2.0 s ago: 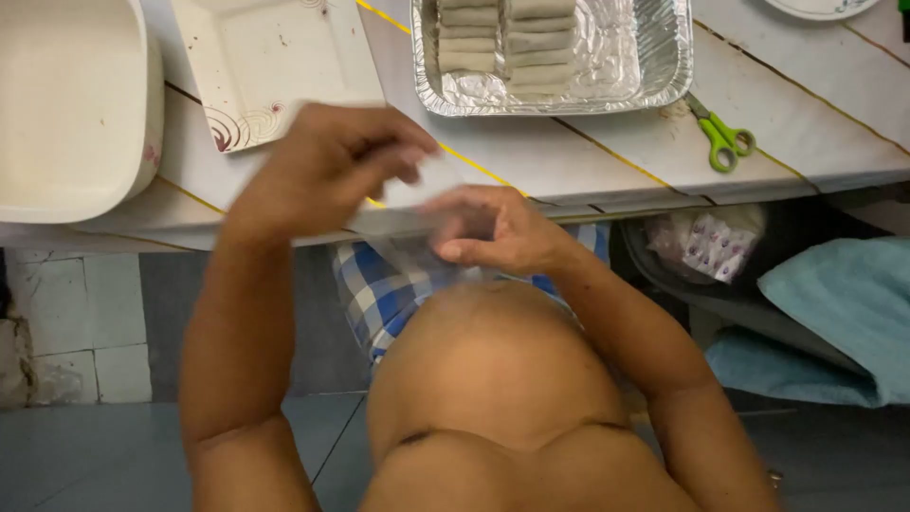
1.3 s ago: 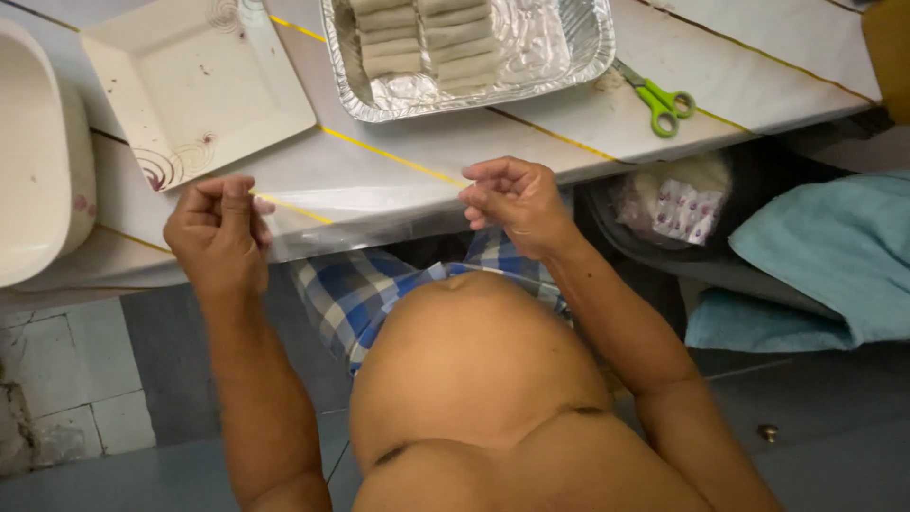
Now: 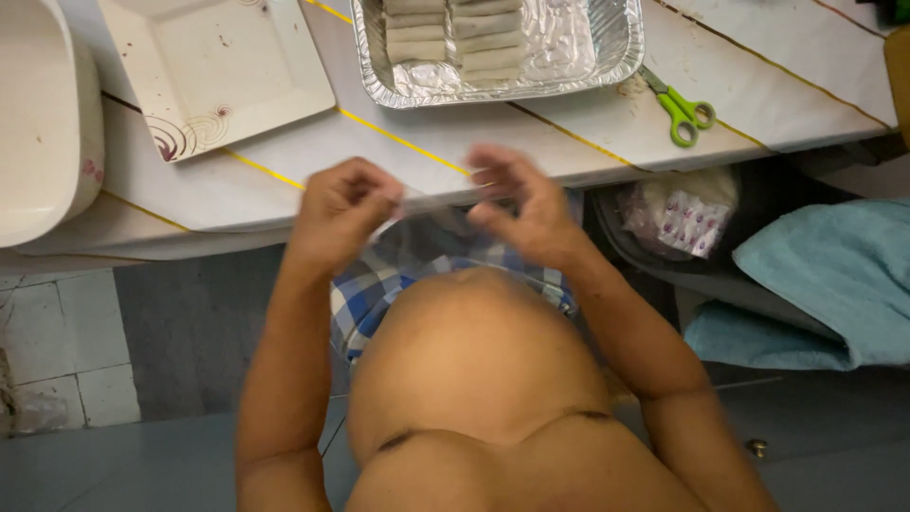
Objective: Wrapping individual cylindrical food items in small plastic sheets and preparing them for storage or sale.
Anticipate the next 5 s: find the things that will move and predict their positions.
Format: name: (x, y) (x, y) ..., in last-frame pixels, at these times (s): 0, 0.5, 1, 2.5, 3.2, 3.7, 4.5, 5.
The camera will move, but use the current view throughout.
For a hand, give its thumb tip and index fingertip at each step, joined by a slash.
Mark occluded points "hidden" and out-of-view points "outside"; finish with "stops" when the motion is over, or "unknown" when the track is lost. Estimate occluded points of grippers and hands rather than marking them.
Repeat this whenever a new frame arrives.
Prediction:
small clear plastic bag: (441, 249) (449, 244) (443, 251) (439, 244) (436, 190) (445, 155) (456, 124) (447, 119)
left hand: (399, 192)/(397, 185) (422, 215)/(418, 190) (398, 173)/(413, 224) (402, 169)/(416, 217) (423, 116)/(428, 164) (426, 92)/(436, 99) (421, 32)/(430, 70) (421, 37)/(432, 47)
right hand: (466, 214)/(480, 151) (451, 179)/(452, 209) (436, 195)/(452, 221) (433, 192)/(434, 201) (441, 134)/(446, 155) (455, 97)/(435, 93) (449, 49)/(444, 59) (453, 34)/(430, 30)

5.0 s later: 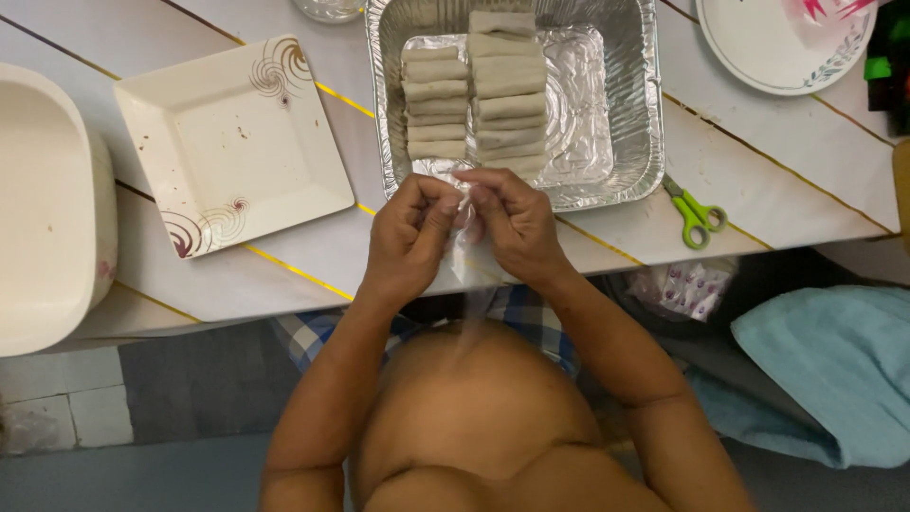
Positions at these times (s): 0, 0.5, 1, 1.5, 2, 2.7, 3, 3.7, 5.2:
small clear plastic bag: (471, 270) (490, 313) (493, 303) (430, 316) (442, 308) (436, 301) (432, 300) (435, 292) (442, 291)
left hand: (449, 195)/(459, 201) (433, 194)/(445, 225) (463, 255)/(440, 207) (411, 227)/(421, 238) (424, 224)/(427, 241) (425, 228)/(428, 250) (425, 230)/(421, 237) (422, 228)/(423, 251) (427, 245)/(431, 282)
right hand: (480, 187)/(457, 179) (459, 209)/(463, 224) (470, 212)/(460, 215) (462, 235)/(449, 256) (441, 231)/(446, 250) (442, 237)/(442, 258) (437, 251)/(433, 247) (444, 249)/(440, 260) (451, 246)/(455, 281)

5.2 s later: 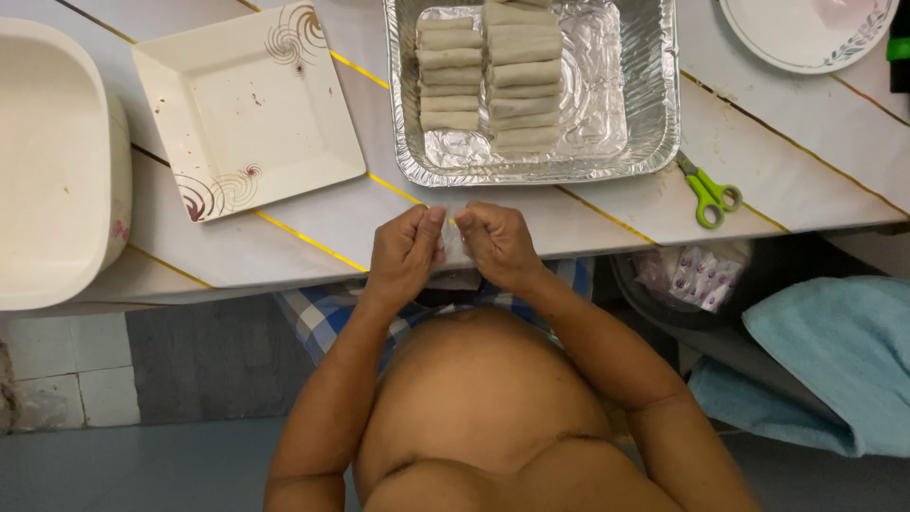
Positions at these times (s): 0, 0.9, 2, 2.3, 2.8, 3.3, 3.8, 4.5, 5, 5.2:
left hand: (438, 207)/(441, 246) (440, 209)/(438, 254) (428, 206)/(433, 228) (420, 199)/(428, 234) (417, 196)/(425, 217) (428, 207)/(435, 243) (426, 209)/(428, 210) (432, 210)/(428, 193) (438, 211)/(413, 184) (439, 214)/(415, 184)
right hand: (462, 208)/(464, 247) (456, 213)/(462, 245) (442, 211)/(446, 241) (440, 220)/(438, 224) (437, 211)/(430, 204) (441, 205)/(446, 230) (449, 211)/(441, 211) (445, 207)/(451, 218) (446, 214)/(443, 195) (445, 212)/(446, 205)

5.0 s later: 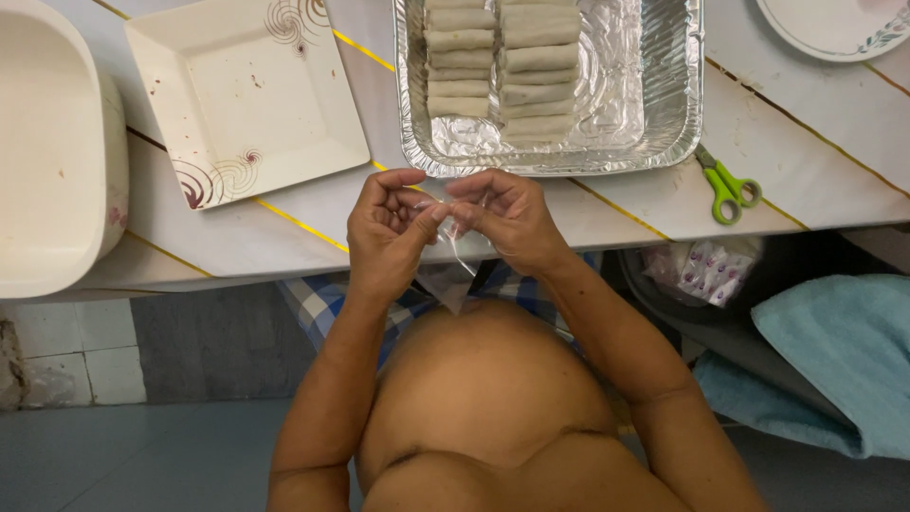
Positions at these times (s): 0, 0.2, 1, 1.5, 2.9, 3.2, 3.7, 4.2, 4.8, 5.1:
small clear plastic bag: (449, 256) (449, 252) (433, 266) (442, 270) (460, 265) (447, 259) (442, 268) (442, 262) (456, 271) (455, 271)
left hand: (445, 206)/(420, 177) (446, 209)/(422, 177) (433, 201)/(432, 192) (433, 202)/(429, 188) (441, 211)/(441, 212) (418, 198)/(432, 223) (418, 201)/(433, 250) (427, 209)/(432, 209) (420, 203)/(433, 229) (425, 198)/(432, 237)
right hand: (453, 209)/(450, 189) (452, 207)/(454, 199) (447, 224)/(445, 202) (456, 206)/(447, 203) (458, 191)/(459, 209) (442, 214)/(435, 206) (449, 198)/(451, 230) (442, 219)/(432, 198) (474, 194)/(460, 210) (442, 225)/(440, 214)

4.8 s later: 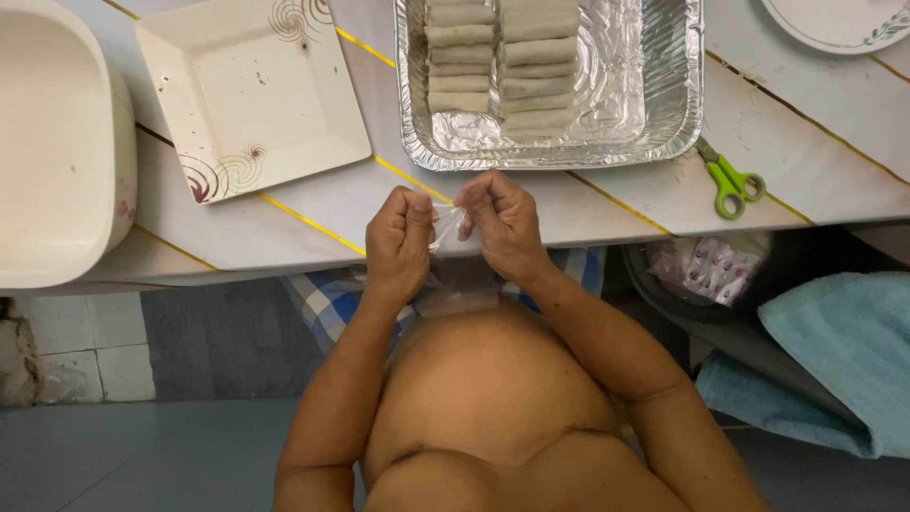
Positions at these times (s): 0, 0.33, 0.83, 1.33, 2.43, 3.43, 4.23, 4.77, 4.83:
small clear plastic bag: (455, 262) (454, 262) (454, 257) (425, 258) (424, 255) (433, 252) (421, 247) stops
left hand: (419, 194)/(432, 220) (424, 189)/(432, 228) (449, 213)/(439, 208) (435, 202)/(425, 225) (414, 188)/(417, 203) (423, 197)/(401, 182) (409, 192)/(398, 189) (431, 190)/(423, 198) (432, 193)/(423, 201)
right hand: (473, 185)/(460, 202) (441, 215)/(439, 205) (466, 183)/(464, 201) (444, 207)/(435, 183) (437, 199)/(447, 215) (446, 197)/(448, 212) (434, 225)/(438, 214) (430, 218)/(437, 229) (427, 222)/(433, 224)

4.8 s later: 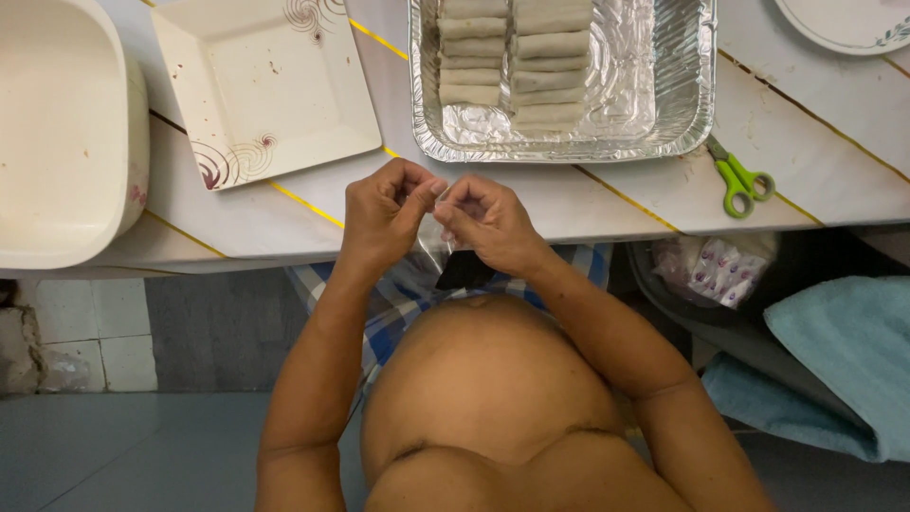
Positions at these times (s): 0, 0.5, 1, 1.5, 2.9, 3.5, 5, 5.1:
small clear plastic bag: (427, 242) (424, 244) (401, 206) (364, 193) (352, 203) (353, 205) (360, 205) (360, 204)
left hand: (443, 181)/(433, 190) (428, 194)/(424, 172) (391, 184)/(371, 160) (448, 207)/(433, 192) (414, 198)/(418, 201) (428, 206)/(426, 212) stops
right hand: (436, 211)/(442, 214) (455, 187)/(461, 199) (455, 193)/(445, 193) (443, 195)/(453, 203) (445, 195)/(439, 205) (442, 199)/(440, 208) (456, 193)/(455, 212) (461, 190)/(457, 207)

